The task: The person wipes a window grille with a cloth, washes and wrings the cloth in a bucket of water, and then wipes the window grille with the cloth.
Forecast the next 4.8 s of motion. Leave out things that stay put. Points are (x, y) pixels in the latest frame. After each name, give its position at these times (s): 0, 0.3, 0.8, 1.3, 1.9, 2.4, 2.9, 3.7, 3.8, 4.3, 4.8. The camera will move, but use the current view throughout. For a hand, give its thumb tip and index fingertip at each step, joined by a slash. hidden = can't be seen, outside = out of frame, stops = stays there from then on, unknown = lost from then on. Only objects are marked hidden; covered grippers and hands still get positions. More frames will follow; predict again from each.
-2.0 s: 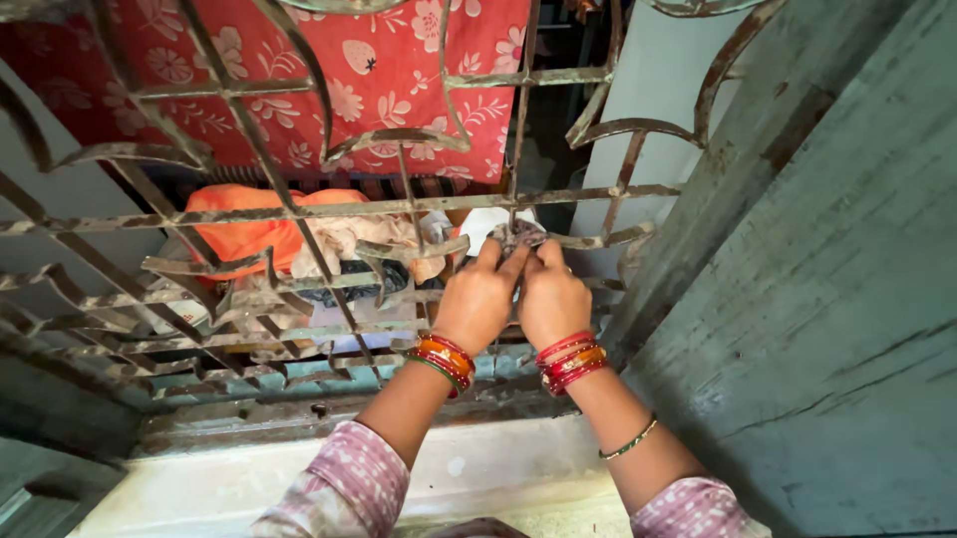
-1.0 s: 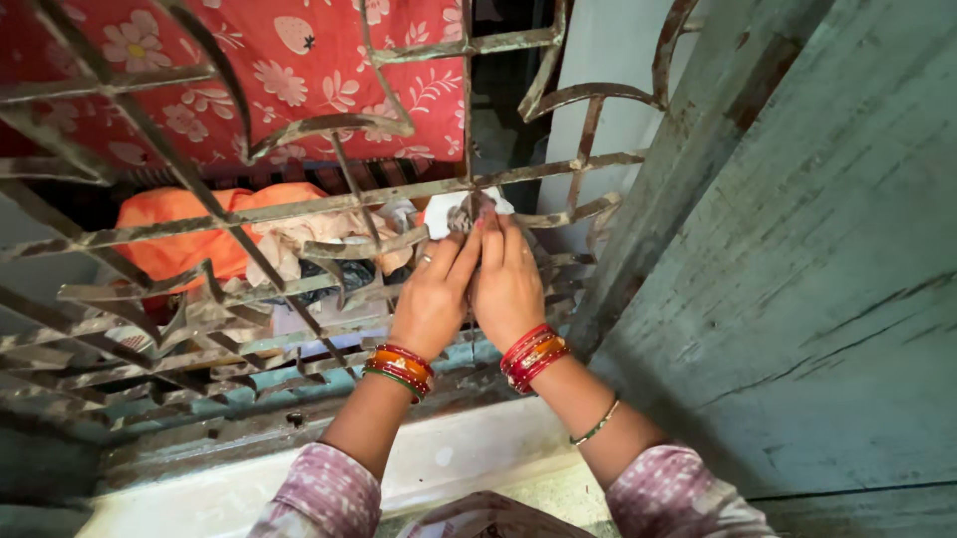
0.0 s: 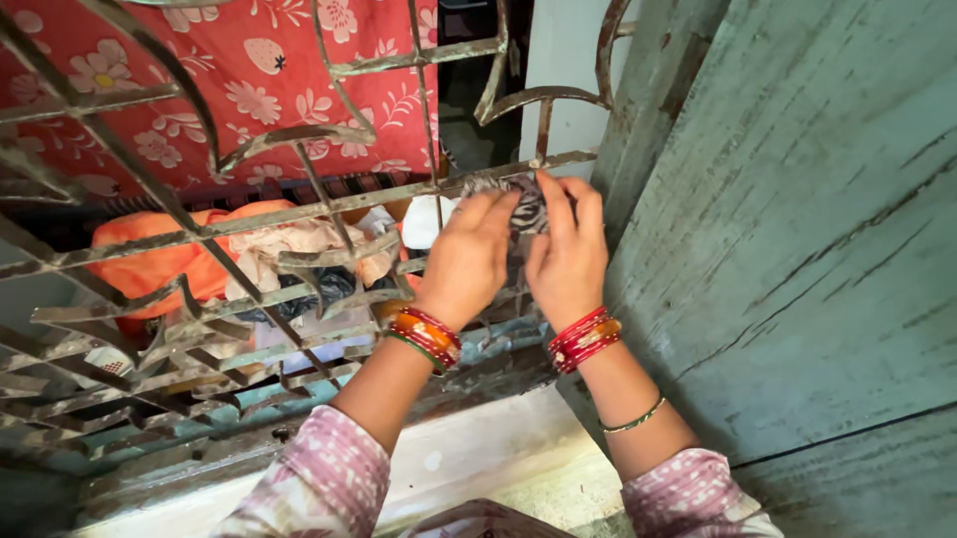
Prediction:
patterned grey cleaning cloth: (517, 205) (514, 194) (497, 194) (504, 210) (521, 221) (483, 157) (471, 191) (509, 203) (510, 208) (521, 217) (489, 230)
left hand: (502, 236)/(509, 199) (491, 253)/(494, 212) (482, 238)/(484, 203) (490, 260)/(488, 213) (491, 197)/(502, 172) (431, 148)/(439, 103) (434, 219)/(430, 177) (503, 245)/(516, 211) (505, 249)/(515, 219) (513, 229)/(519, 212) (471, 244)/(481, 217)
right hand: (545, 237)/(536, 183) (510, 258)/(505, 206) (505, 230)/(495, 195) (520, 252)/(504, 225) (540, 254)/(537, 210) (500, 233)/(511, 221) (530, 194)/(522, 156) (526, 278)/(527, 213) (521, 288)/(526, 221) (517, 288)/(523, 223) (508, 257)/(506, 212)

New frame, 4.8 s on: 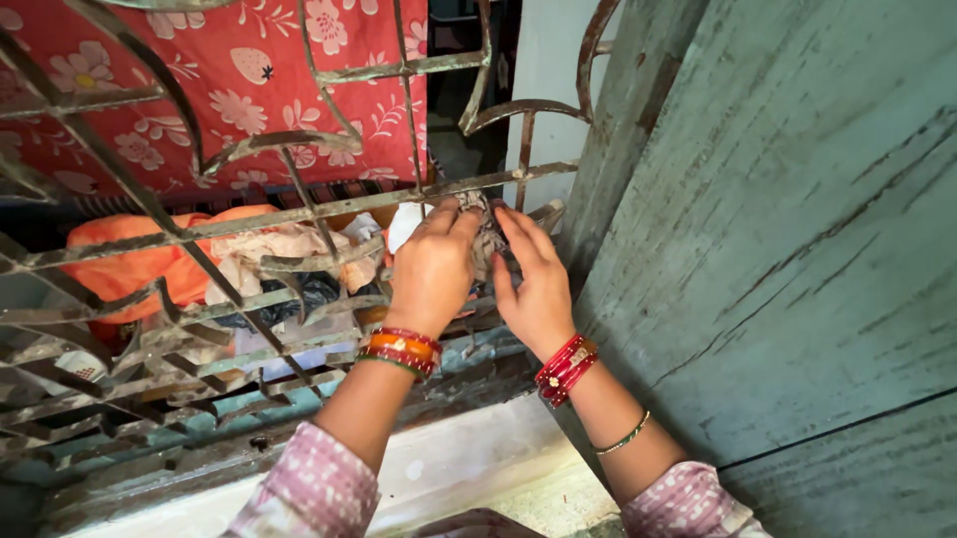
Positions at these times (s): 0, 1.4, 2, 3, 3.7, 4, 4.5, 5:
patterned grey cleaning cloth: (483, 232) (430, 255) (466, 247) (482, 260) (492, 264) (487, 265) (497, 267) (504, 267)
left hand: (465, 245)/(475, 218) (424, 282)/(417, 251) (471, 281)/(454, 246) (466, 257)/(468, 223) (480, 239)/(472, 217) (468, 247)/(458, 254) (495, 284)/(483, 260) (495, 287)/(497, 268)
right hand: (501, 259)/(501, 214) (459, 274)/(440, 239) (491, 276)/(489, 254) (495, 281)/(497, 265) (508, 277)/(506, 263) (507, 271)/(504, 255) (514, 265)/(516, 255) (529, 256)/(512, 243)

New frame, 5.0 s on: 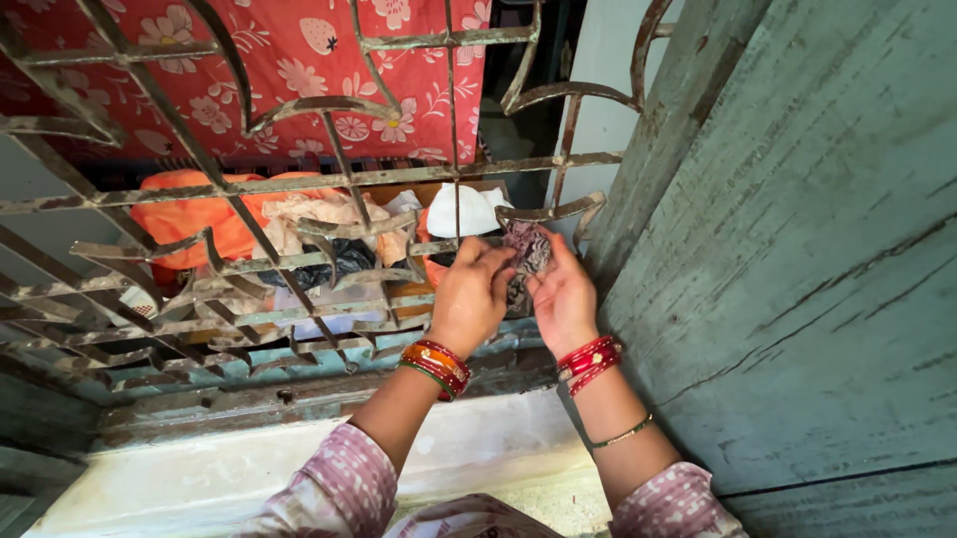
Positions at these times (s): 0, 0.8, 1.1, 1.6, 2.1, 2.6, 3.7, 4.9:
patterned grey cleaning cloth: (525, 254) (503, 237) (513, 232) (507, 234) (512, 259) (552, 245) (562, 235) (599, 174)
left hand: (512, 273)/(516, 254) (499, 247)/(497, 229) (508, 236)/(499, 227) (492, 259)/(504, 229) (503, 283)/(511, 258) (534, 283)/(542, 255) (546, 283)/(563, 246) (581, 234)/(603, 186)
right hand: (551, 247)/(535, 232) (508, 253)/(509, 225) (514, 245)/(509, 220) (516, 243)/(511, 217) (525, 290)/(522, 252) (534, 315)/(548, 261) (512, 308)/(534, 254) (517, 279)/(572, 216)

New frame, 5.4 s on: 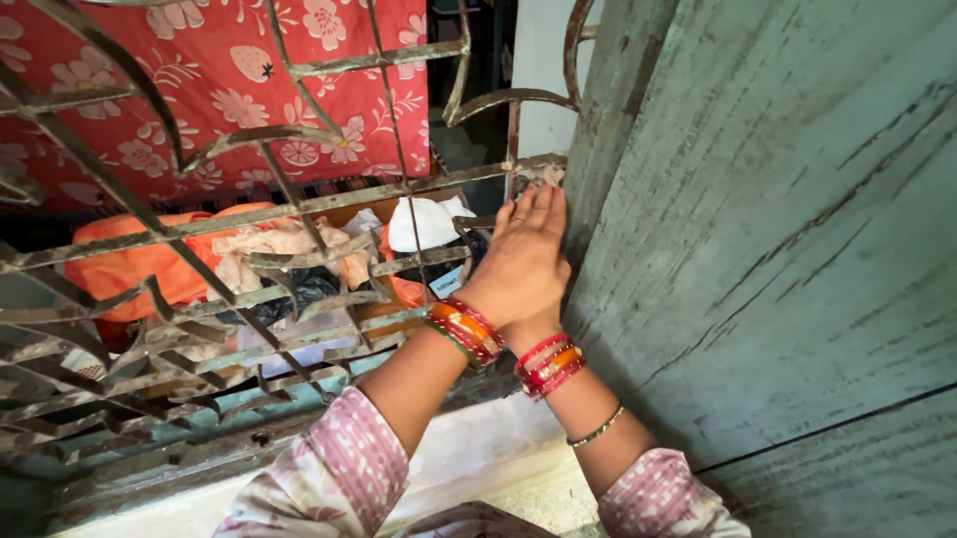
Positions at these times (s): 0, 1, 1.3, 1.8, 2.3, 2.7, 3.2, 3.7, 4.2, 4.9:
patterned grey cleaning cloth: (544, 176) (553, 183) (557, 175) (549, 187) (534, 191) (531, 225) (513, 161) (526, 150) (519, 186) (564, 156)
left hand: (559, 252)/(556, 189) (563, 260)/(559, 204) (567, 244)/(556, 189) (561, 256)/(564, 228) (546, 235)/(550, 207) (532, 261)/(541, 237) (499, 183)/(494, 142) (509, 180)/(500, 159) (494, 213)/(495, 179) (551, 187)/(565, 134)
right hand: (493, 266)/(505, 219) (499, 306)/(516, 256) (509, 284)/(521, 251) (499, 299)/(513, 262) (482, 295)/(504, 256) (502, 316)/(506, 270) (486, 255)/(512, 180) (482, 259)/(521, 174) (497, 277)/(522, 226) (502, 277)/(545, 206)

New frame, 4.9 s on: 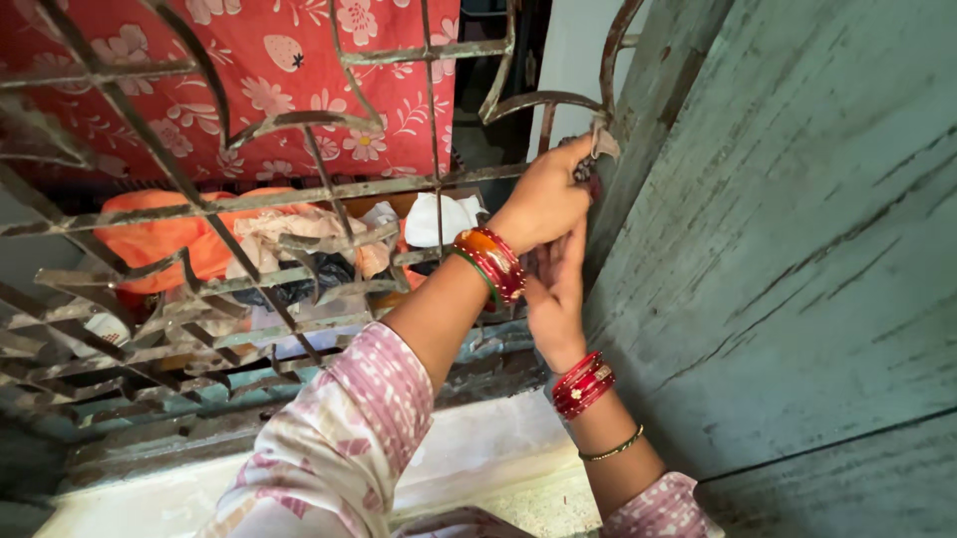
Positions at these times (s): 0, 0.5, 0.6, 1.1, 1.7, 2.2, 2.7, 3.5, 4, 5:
patterned grey cleaning cloth: (594, 154) (605, 144) (600, 151) (581, 178) (529, 215) (517, 254) (522, 256) (498, 237) (515, 259) (564, 209)
left hand: (579, 185)/(596, 132) (581, 186)/(601, 144) (580, 191)/(594, 154) (555, 219)/(565, 197) (486, 244)/(490, 206) (494, 290)/(500, 265) (501, 315)/(506, 270) (480, 265)/(493, 241) (493, 298)/(501, 275) (554, 252)/(568, 229)
right hand: (524, 272)/(572, 203) (513, 254)/(544, 207) (514, 255)/(542, 210) (513, 271)/(536, 222) (488, 279)/(513, 219) (502, 319)/(513, 267) (504, 324)/(513, 273) (488, 309)/(495, 235) (504, 341)/(507, 277) (534, 294)/(558, 223)

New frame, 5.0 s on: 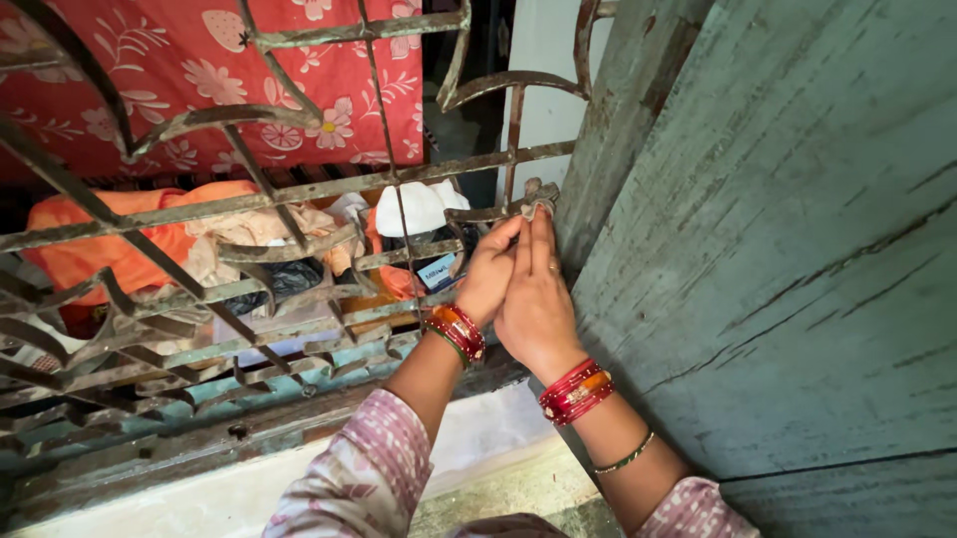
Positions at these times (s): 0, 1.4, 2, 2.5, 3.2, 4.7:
patterned grey cleaning cloth: (537, 199) (515, 245) (491, 251) (477, 279) (494, 272) (479, 285)
left hand: (528, 245)/(543, 219) (509, 282)/(508, 257) (477, 287)/(480, 271) (468, 317)/(468, 294) (476, 278)/(456, 262) (460, 294)/(448, 274)
right hand: (508, 294)/(531, 216) (479, 344)/(515, 267) (481, 350)/(481, 281) (466, 369)/(471, 308) (503, 307)/(523, 252) (472, 347)/(495, 278)

